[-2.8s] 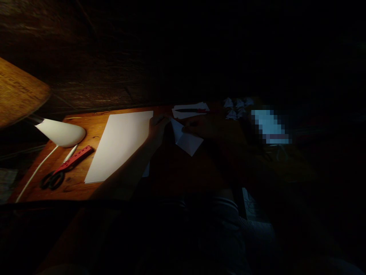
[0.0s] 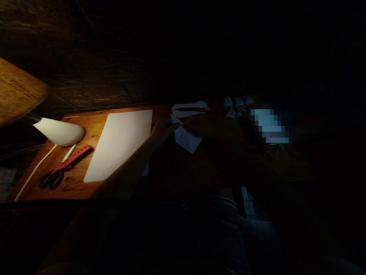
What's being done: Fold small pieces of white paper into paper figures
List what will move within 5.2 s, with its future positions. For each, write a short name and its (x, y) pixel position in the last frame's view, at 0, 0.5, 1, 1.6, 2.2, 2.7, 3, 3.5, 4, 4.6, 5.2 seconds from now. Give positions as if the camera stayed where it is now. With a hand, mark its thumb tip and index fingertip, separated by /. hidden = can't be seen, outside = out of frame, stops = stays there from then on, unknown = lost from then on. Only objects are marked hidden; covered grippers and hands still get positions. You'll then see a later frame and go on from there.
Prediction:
folded white paper piece: (186, 137) (187, 134) (186, 135) (187, 134) (187, 131) (188, 128) (190, 125) (188, 129) (189, 127) (187, 135) (187, 137)
right hand: (183, 125)/(188, 130) (182, 122)/(188, 127) (181, 123)/(189, 128) (181, 123)/(192, 127) (183, 118)/(191, 124) (185, 115)/(193, 121) (188, 114)/(196, 120) (185, 117)/(192, 121) (187, 116)/(194, 121) (181, 123)/(192, 127) (180, 127)/(191, 129)

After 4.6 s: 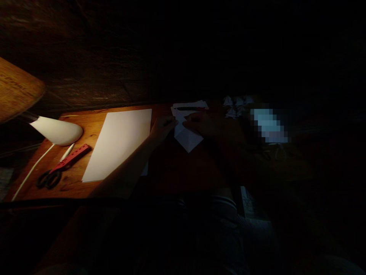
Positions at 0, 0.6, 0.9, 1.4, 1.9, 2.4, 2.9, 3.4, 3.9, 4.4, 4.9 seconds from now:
left hand: (180, 121)/(173, 127) (176, 122)/(172, 126) (177, 119)/(173, 125) (176, 118)/(171, 124) (174, 116)/(169, 123) (176, 116)/(171, 123) (172, 118)/(169, 122) (171, 119)/(168, 122) (169, 116)/(167, 120) (174, 123)/(168, 125) (176, 123)/(169, 126)
right hand: (180, 123)/(191, 127) (179, 126)/(190, 129) (182, 128)/(188, 130) (181, 127)/(188, 130) (180, 128)/(189, 130) (179, 130)/(188, 131) (180, 129)/(187, 131) (179, 130)/(187, 132) (179, 128)/(188, 131) stops

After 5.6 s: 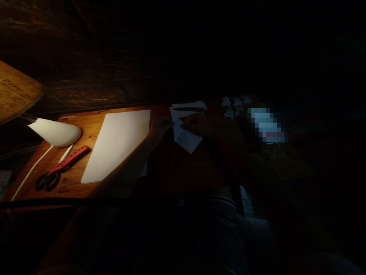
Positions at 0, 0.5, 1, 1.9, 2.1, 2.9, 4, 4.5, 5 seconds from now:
folded white paper piece: (185, 136) (185, 135) (185, 132) (183, 134) (183, 134) (182, 143) (185, 135) (182, 137) (181, 134)
right hand: (178, 126)/(189, 129) (178, 123)/(190, 127) (179, 120)/(191, 125) (179, 122)/(189, 126) (179, 123)/(190, 127) (177, 126)/(184, 127) (181, 122)/(184, 119) (178, 122)/(184, 122) (184, 112)/(192, 118)

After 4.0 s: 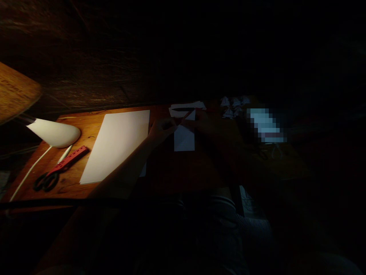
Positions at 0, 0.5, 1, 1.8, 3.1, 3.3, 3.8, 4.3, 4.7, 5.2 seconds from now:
folded white paper piece: (185, 135) (182, 137) (180, 135) (183, 137) (178, 141) (178, 140) (178, 134) (179, 144) (181, 147) (179, 147)
right hand: (180, 122)/(183, 119) (177, 123)/(184, 123) (184, 112)/(191, 118) (183, 117)/(192, 120) (184, 116)/(190, 120) (184, 114)/(188, 120) (176, 128)/(186, 130) (175, 128)/(186, 131) (175, 126)/(184, 128) (177, 126)/(182, 127)

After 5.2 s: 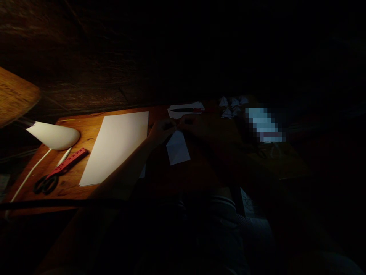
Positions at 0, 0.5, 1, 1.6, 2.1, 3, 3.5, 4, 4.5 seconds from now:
folded white paper piece: (178, 147) (180, 144) (183, 138) (186, 132) (184, 137) (184, 138) (183, 138) (182, 137) (183, 134)
right hand: (176, 126)/(181, 127) (174, 126)/(184, 129) (180, 117)/(188, 121) (179, 121)/(182, 121) (178, 126)/(182, 126) (178, 127)/(181, 126) (179, 122)/(182, 121) (184, 116)/(187, 118) (185, 108)/(190, 117)

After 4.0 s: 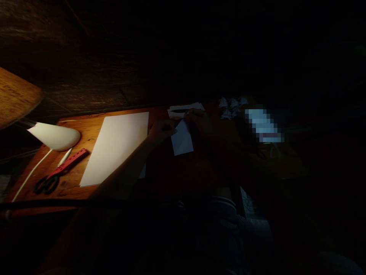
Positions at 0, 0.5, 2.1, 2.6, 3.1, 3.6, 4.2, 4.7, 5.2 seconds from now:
folded white paper piece: (182, 137) (184, 134) (185, 129) (185, 130) (185, 132) (177, 134) (181, 133) (179, 131) (179, 135)
left hand: (177, 132)/(169, 133) (177, 129)/(171, 132) (182, 135)/(174, 112) (182, 135)/(174, 113) (182, 135)/(176, 115) (181, 132)/(178, 121) (177, 126)/(176, 118) (174, 125)/(174, 123) (174, 123)/(175, 122)
right hand: (184, 116)/(187, 118) (185, 109)/(190, 118) (182, 119)/(186, 123) (185, 120)/(188, 124) (184, 120)/(187, 126) (183, 127)/(182, 128) (182, 126)/(185, 128) (174, 125)/(186, 130) (179, 131)/(182, 133)

